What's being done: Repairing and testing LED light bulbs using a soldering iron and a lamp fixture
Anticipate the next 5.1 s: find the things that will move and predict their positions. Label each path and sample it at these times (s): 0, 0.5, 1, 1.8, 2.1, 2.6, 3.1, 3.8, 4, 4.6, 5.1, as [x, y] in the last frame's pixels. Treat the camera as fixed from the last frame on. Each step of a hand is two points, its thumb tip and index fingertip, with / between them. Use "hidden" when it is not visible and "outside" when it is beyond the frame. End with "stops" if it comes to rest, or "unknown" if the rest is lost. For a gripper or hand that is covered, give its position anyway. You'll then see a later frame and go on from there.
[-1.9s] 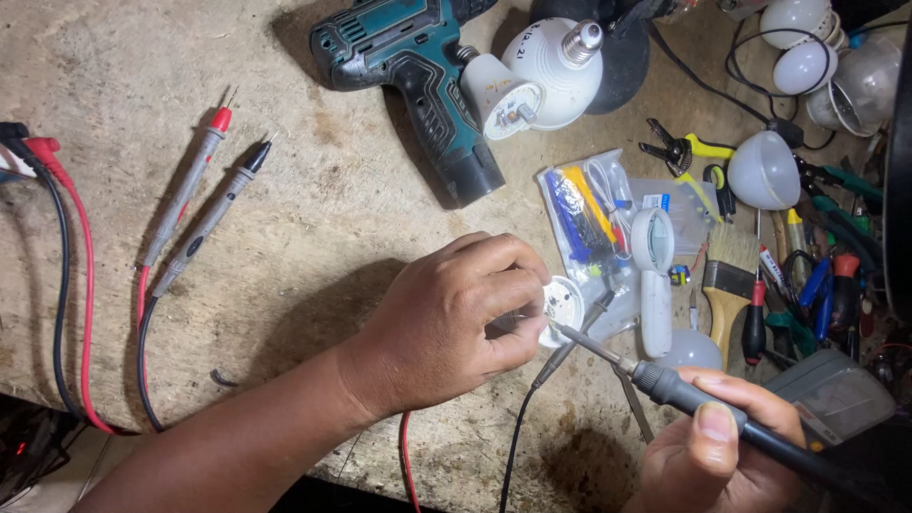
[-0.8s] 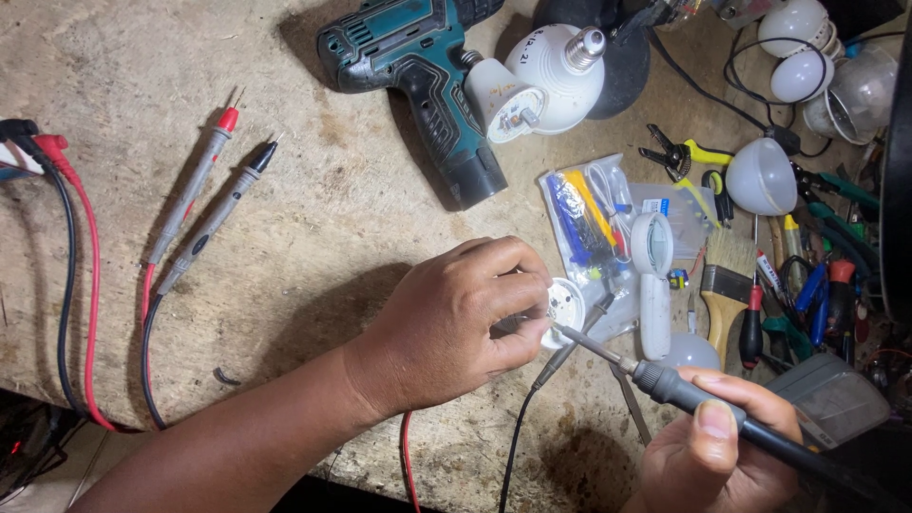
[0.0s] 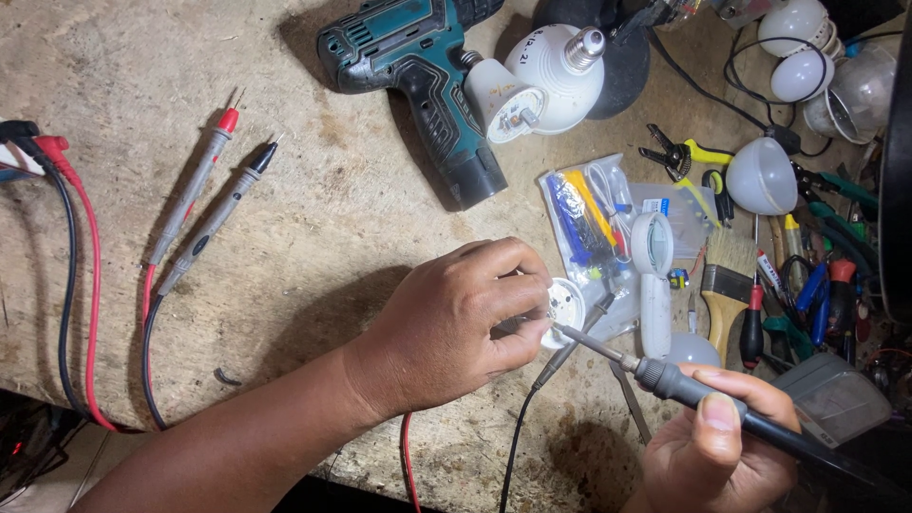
thin solder wire: [533, 316] [532, 311] hidden hidden hidden hidden hidden hidden hidden hidden [537, 265]
left hand: [542, 318]/[529, 319] [539, 313]/[527, 311] [552, 313]/[531, 308] [559, 323]/[534, 315] [558, 320]/[536, 315] [558, 322]/[535, 319] [559, 318]/[530, 311] [556, 320]/[533, 313] [557, 321]/[534, 313] [558, 317]/[530, 310] [555, 302]/[507, 294]
right hand: [717, 408]/[706, 384] [731, 421]/[721, 396] [718, 415]/[708, 390] [717, 414]/[707, 387] [719, 411]/[707, 385] [717, 410]/[707, 385] [714, 412]/[709, 386] [712, 414]/[707, 388] [716, 414]/[707, 388] [716, 411]/[707, 386] [735, 428]/[731, 401]

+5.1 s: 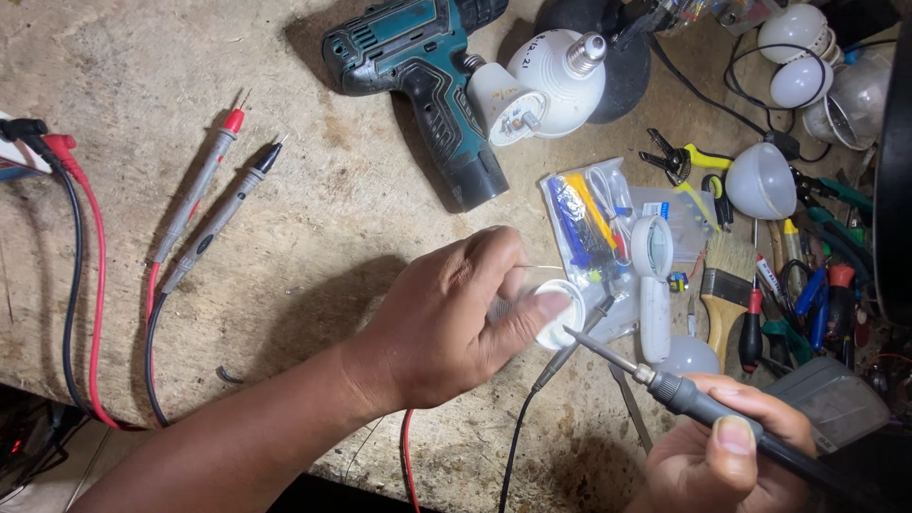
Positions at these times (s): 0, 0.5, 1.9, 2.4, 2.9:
soldering iron: [700, 405] [688, 397] [794, 436] [828, 421] [832, 419]
white LED bulb body with exposed board: [556, 312] [554, 312] [553, 313] [563, 317] [576, 331]
thin solder wire: [539, 266] [535, 284] [538, 282] [541, 279] [537, 287]
left hand: [557, 303]/[508, 295] [538, 350]/[551, 283] [540, 356]/[547, 288] [537, 362]/[571, 282] [548, 375]/[570, 306]
right hand: [734, 430]/[730, 403] [713, 417]/[706, 391] [856, 491]/[840, 438] [874, 451]/[827, 398] [877, 448]/[823, 402]

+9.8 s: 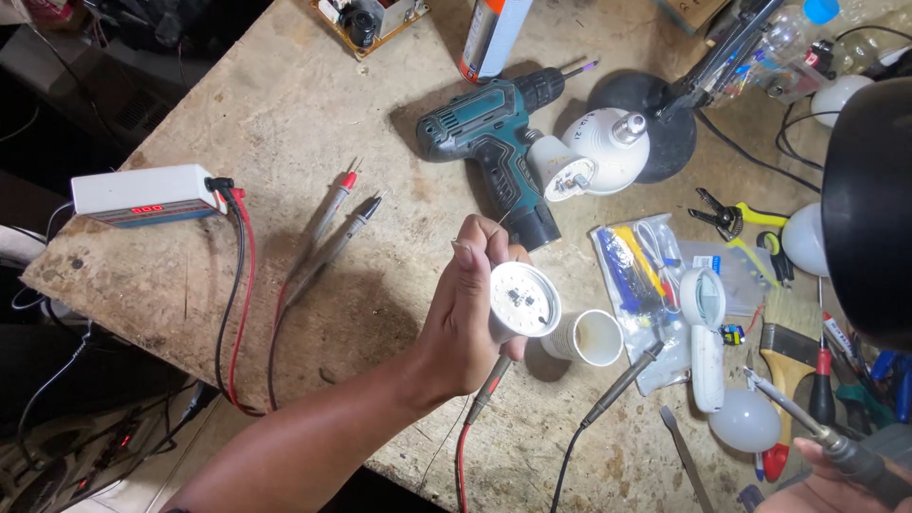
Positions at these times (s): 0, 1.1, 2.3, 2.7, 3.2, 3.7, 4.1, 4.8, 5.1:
soldering iron: [858, 462] [859, 463] [856, 464] [855, 464] [854, 464] [854, 463] [855, 463] [871, 467] outside
white LED bulb body with exposed board: [522, 301] [503, 263] [540, 311] [539, 310] [540, 312] [544, 304] [551, 318] [558, 315] [484, 256]
thin solder wire: [502, 221] hidden hidden hidden hidden hidden [538, 280] hidden hidden
left hand: [469, 246]/[508, 269] [466, 218]/[517, 244] [571, 342]/[526, 270] [565, 340]/[527, 265] [569, 347]/[527, 267] [548, 317]/[528, 271] [543, 290]/[523, 304] [557, 304]/[532, 281] [534, 255]/[481, 230]
right hand: [825, 427]/[842, 445] [852, 463]/[846, 444] [835, 430]/[841, 445] [832, 427]/[842, 447] [881, 500]/[887, 447] [811, 436]/[838, 444] [827, 478]/[860, 452] outside/[868, 455] outside

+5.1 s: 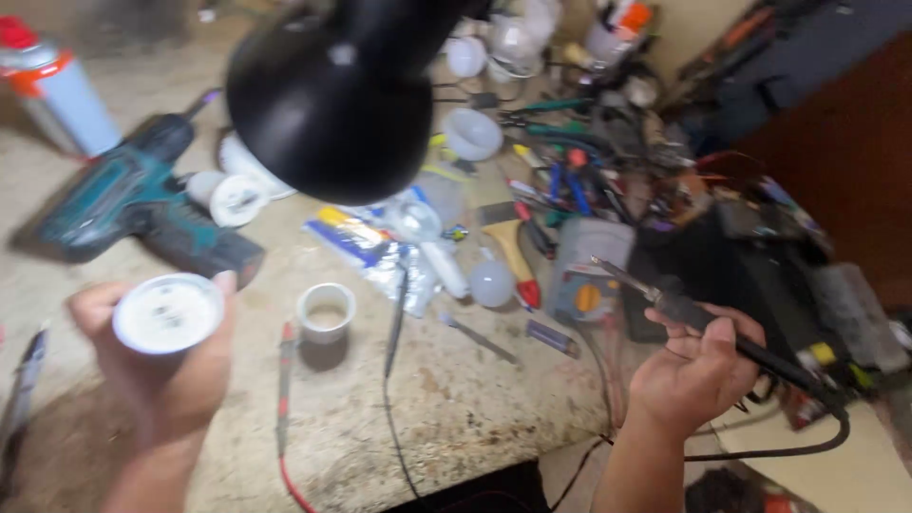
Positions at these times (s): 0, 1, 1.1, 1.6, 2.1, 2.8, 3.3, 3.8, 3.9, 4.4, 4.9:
soldering iron: [701, 319] [691, 311] [677, 301] [669, 298] [669, 298] [669, 298] [669, 298] hidden hidden hidden hidden
white LED bulb body with exposed board: [168, 316] [216, 308] [233, 311] [219, 307] [226, 307] [196, 316] [230, 319] [243, 326] [245, 329] [262, 334] [266, 336]
flat metal pry tool: [477, 338] [477, 338] [477, 338] [477, 338] [477, 338] [477, 338] [464, 340] [341, 306] [304, 312] [302, 334] [303, 335]
left hand: [224, 283]/[143, 297] [268, 302]/[196, 285] [289, 311]/[224, 279] [280, 316]/[218, 269] [286, 318]/[223, 281] [260, 312]/[188, 282] [282, 330]/[225, 275] [311, 330]/[238, 283] [309, 349]/[240, 286] [309, 369]/[264, 287] [313, 370]/[268, 288]
right hand: [719, 331]/[685, 341] [680, 301]/[677, 302] [668, 290]/[670, 289] [626, 349]/[630, 346] [503, 244]/[521, 267] [532, 304]/[532, 295] [464, 342]/[467, 331] [346, 325]/[336, 302] [308, 328]/[304, 313] [304, 344]/[301, 334] [308, 345]/[303, 333]

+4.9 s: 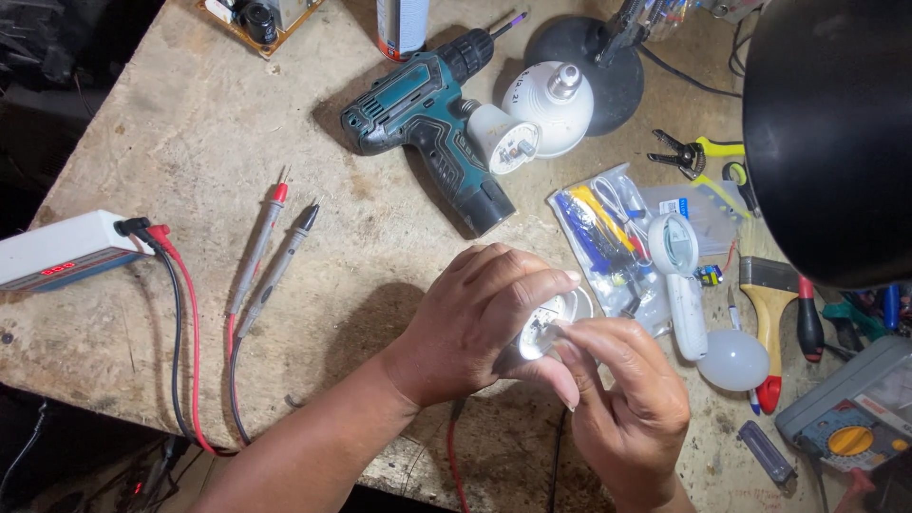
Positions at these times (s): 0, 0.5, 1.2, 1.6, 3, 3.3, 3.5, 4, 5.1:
flat metal pry tool: [556, 331] [552, 327] [560, 337] [560, 337] [603, 346] [603, 350] [604, 348] [611, 347] [605, 359]
left hand: [575, 390]/[569, 277] [563, 382]/[564, 271] [584, 406]/[564, 282] [584, 405]/[567, 285] [562, 400]/[556, 281] [557, 406]/[556, 280] [560, 405]/[556, 282] [563, 409]/[562, 280] [562, 433]/[550, 298]
right hand: [563, 348]/[562, 332] [545, 355]/[557, 328] [569, 351]/[575, 333] [571, 353]/[576, 334] [609, 355]/[586, 329] [610, 359]/[589, 350] [609, 356]/[586, 351] [621, 357]/[601, 343] [616, 371]/[600, 355]

